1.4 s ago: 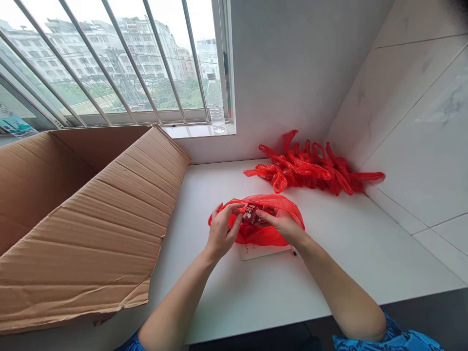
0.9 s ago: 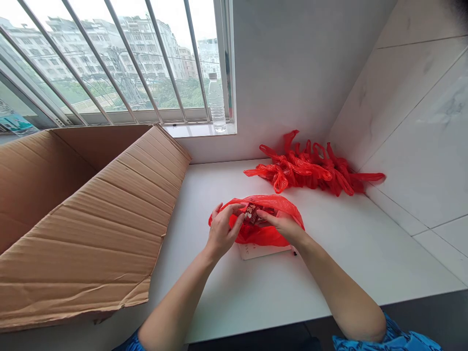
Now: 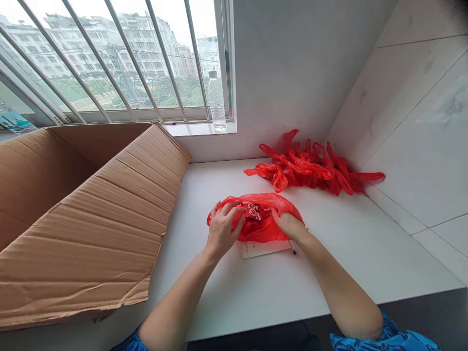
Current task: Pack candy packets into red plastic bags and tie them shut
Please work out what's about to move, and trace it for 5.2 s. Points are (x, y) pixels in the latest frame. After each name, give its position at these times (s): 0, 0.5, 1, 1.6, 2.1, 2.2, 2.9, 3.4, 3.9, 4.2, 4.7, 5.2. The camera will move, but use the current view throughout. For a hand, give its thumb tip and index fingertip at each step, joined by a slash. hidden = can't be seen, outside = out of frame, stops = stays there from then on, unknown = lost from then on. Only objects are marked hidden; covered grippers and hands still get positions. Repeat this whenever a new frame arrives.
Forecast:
left hand: (243, 216)/(248, 213) (250, 222)/(249, 214) (248, 219)/(250, 212) (249, 221)/(248, 213) (249, 221)/(252, 216) (249, 221)/(252, 216) (248, 221)/(250, 215) (239, 211)/(244, 226) (249, 218)/(247, 224) (250, 219)/(246, 226) (251, 222)/(248, 227) (246, 212)/(244, 221)

